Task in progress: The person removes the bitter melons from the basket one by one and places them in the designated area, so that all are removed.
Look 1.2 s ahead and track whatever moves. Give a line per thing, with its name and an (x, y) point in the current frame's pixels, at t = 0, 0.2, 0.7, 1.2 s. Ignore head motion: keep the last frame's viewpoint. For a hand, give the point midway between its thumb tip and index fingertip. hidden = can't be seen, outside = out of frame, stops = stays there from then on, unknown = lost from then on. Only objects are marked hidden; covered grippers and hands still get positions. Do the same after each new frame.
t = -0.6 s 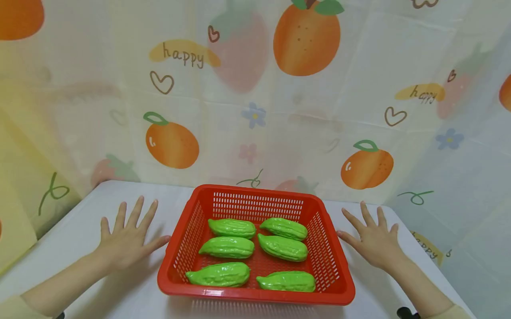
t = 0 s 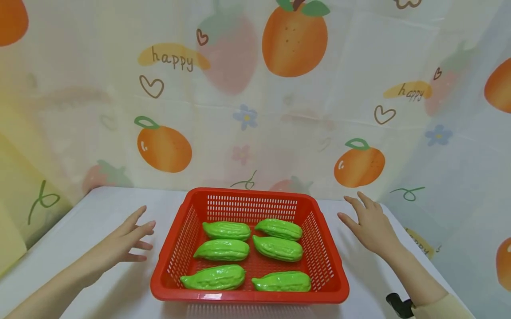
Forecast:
left hand: (146, 215) (149, 225) (155, 238) (157, 250)
right hand: (336, 206) (335, 199) (308, 176) (267, 173)

